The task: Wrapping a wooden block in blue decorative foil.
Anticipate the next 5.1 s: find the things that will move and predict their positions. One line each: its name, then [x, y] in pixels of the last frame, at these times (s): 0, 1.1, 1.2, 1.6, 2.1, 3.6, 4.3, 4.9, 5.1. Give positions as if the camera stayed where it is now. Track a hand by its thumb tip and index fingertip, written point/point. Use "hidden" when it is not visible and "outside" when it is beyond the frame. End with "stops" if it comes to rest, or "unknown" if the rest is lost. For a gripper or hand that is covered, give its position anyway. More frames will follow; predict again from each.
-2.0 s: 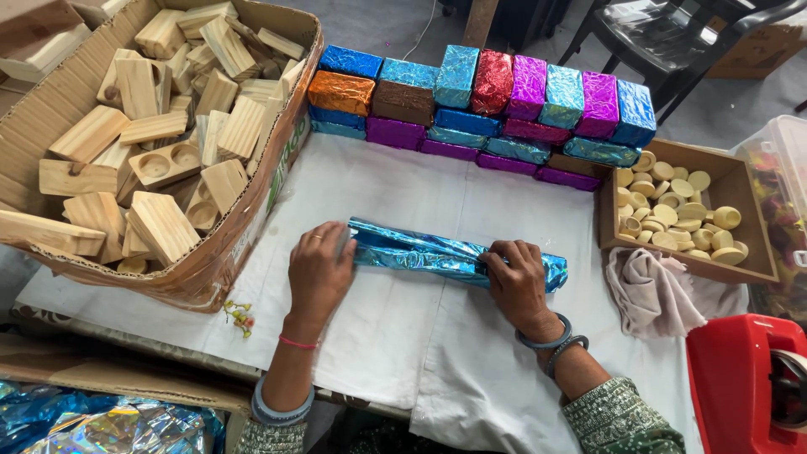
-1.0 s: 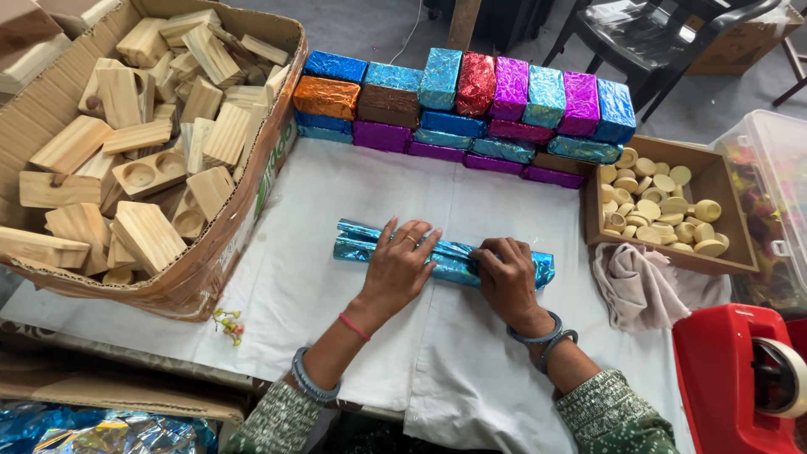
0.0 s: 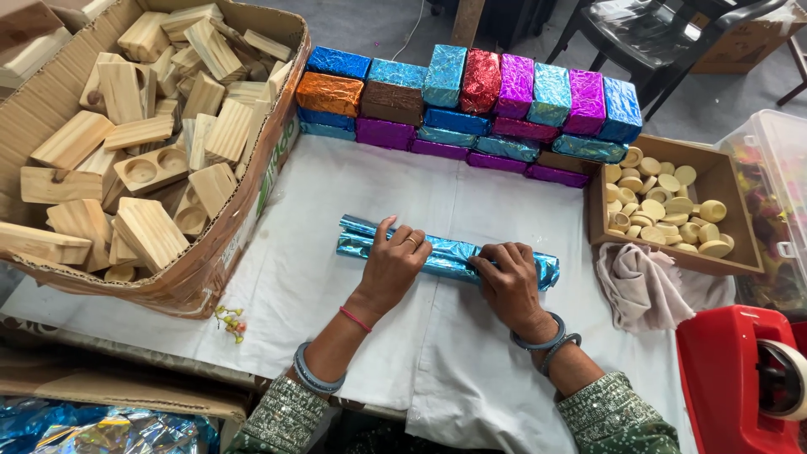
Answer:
left hand: [418, 248]/[425, 246] [420, 257]/[425, 255] [419, 258]/[423, 256] [364, 227]/[366, 218] [356, 245]/[350, 233] [424, 274]/[427, 252] [424, 274]/[426, 251] [382, 244]/[382, 227] [400, 256]/[410, 229]
right hand: [477, 267]/[471, 259] [480, 264]/[477, 251] [458, 263]/[454, 247] [448, 263]/[447, 255] [447, 264]/[448, 259] [495, 272]/[491, 248] [474, 274]/[468, 253] [451, 278]/[443, 259] [452, 279]/[444, 261]

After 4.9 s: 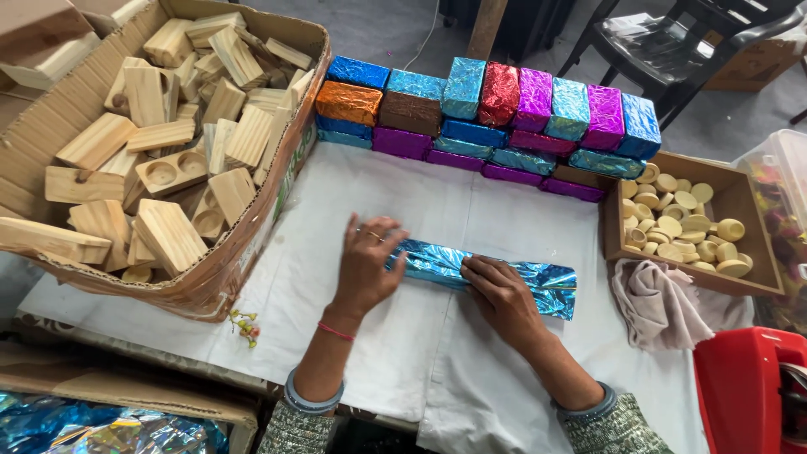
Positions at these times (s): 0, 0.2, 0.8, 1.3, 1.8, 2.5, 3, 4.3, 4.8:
left hand: [402, 250]/[403, 233] [418, 262]/[429, 236] [399, 247]/[407, 248] [350, 242]/[357, 240] [447, 289]/[452, 260] [441, 275]/[451, 266] [444, 275]/[454, 266] [443, 281]/[457, 269] [438, 283]/[453, 269]
right hand: [469, 286]/[461, 267] [469, 287]/[463, 269] [469, 287]/[463, 268] [468, 287]/[461, 269] [471, 285]/[464, 268] [533, 289]/[536, 275] [519, 301]/[519, 286] outside outside

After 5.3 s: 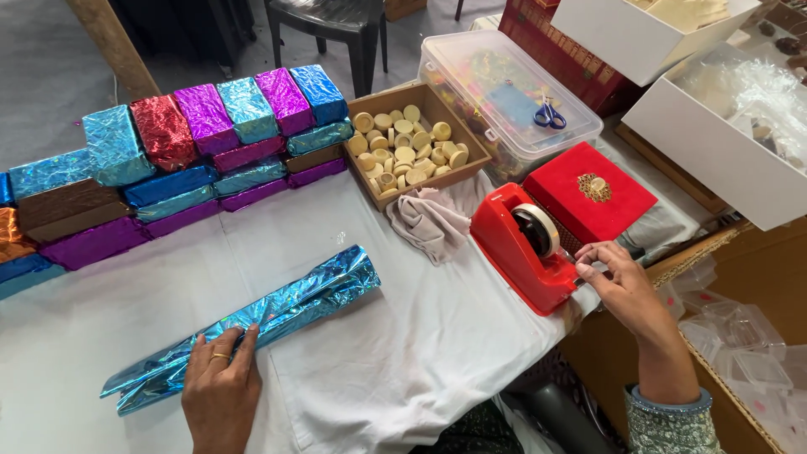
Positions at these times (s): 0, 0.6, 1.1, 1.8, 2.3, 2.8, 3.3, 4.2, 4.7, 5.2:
block in blue foil wrapping: [252, 325] [251, 322] [251, 322] [276, 299] [246, 305] stops
piece of clear tape: [569, 257] [580, 273] [589, 287] [418, 294] [258, 293] [262, 293] [262, 293] hidden hidden hidden
left hand: [247, 350]/[253, 325] [252, 345]/[253, 321] [250, 349]/[253, 321] [268, 318]/[271, 297] [239, 328]/[241, 307] [244, 323]/[246, 304] [243, 323]/[245, 304] [242, 326]/[245, 304] [154, 325]/[136, 308] [125, 357]/[51, 345]
right hand: [579, 267]/[580, 266] [594, 279]/[587, 273] [596, 289]/[601, 281] [419, 294]/[425, 286] [255, 292]/[264, 283] [262, 293]/[267, 280] [262, 293]/[271, 280] [275, 257]/[299, 253] [275, 254]/[292, 252] [211, 306]/[208, 291]

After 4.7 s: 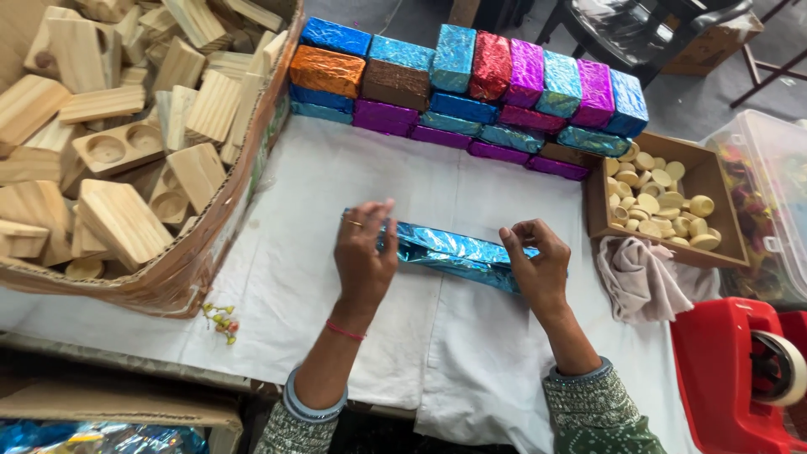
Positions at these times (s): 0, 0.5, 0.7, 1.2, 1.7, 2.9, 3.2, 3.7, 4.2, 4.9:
block in blue foil wrapping: [455, 252] [450, 252] [450, 251] [451, 253] [451, 253] [462, 256] [469, 257] [486, 259] [483, 258] [478, 254]
left hand: [393, 221]/[390, 200] [346, 226]/[314, 185] [375, 233]/[326, 183] [344, 215]/[307, 188] [349, 219]/[335, 188] [377, 218]/[373, 177] [390, 215]/[391, 171] [447, 224]/[466, 183] [474, 256]/[488, 204] [462, 276]/[441, 209]
right hand: [501, 230]/[512, 237] [426, 235]/[429, 221] [414, 245]/[424, 219] [415, 232]/[422, 230] [405, 247]/[408, 241] [425, 266]/[417, 247] [435, 247]/[437, 226] [458, 256]/[468, 221] [465, 251]/[464, 232] [482, 252]/[469, 228]

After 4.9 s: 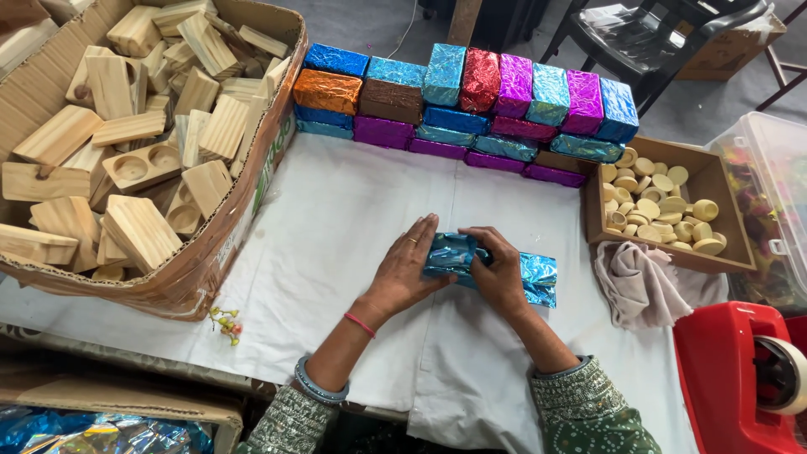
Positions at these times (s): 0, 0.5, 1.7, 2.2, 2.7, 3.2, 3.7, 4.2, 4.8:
left hand: [456, 282]/[434, 216] [459, 283]/[437, 215] [440, 262]/[446, 231] [443, 270]/[448, 233] [434, 266]/[456, 234] [446, 278]/[458, 239] [431, 250]/[433, 216] [458, 267]/[464, 237] [468, 273]/[472, 243]
right hand: [476, 257]/[461, 235] [458, 241]/[472, 213] [455, 255]/[462, 234] [457, 258]/[457, 237] [471, 263]/[466, 255] [478, 274]/[467, 265] [481, 269]/[470, 264] [482, 268]/[476, 263] [499, 277]/[485, 264]

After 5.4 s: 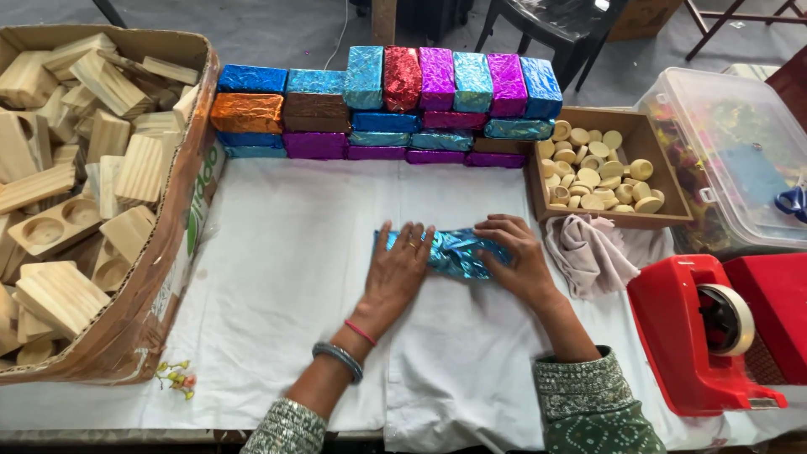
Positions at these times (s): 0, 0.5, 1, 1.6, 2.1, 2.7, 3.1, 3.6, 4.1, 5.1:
left hand: [424, 262]/[430, 225] [439, 261]/[441, 226] [442, 267]/[440, 227] [442, 268]/[442, 230] [442, 265]/[440, 229] [442, 262]/[446, 231] [442, 260]/[448, 229] [442, 257]/[443, 231] [442, 258]/[443, 229] [445, 264]/[451, 230]
right hand: [479, 253]/[476, 234] [478, 253]/[469, 245] [492, 264]/[511, 252] [516, 242]/[516, 224] [480, 263]/[471, 245] [475, 242]/[475, 220] [472, 247]/[468, 229] [505, 248]/[494, 240] [465, 276]/[465, 256] [473, 260]/[466, 243]

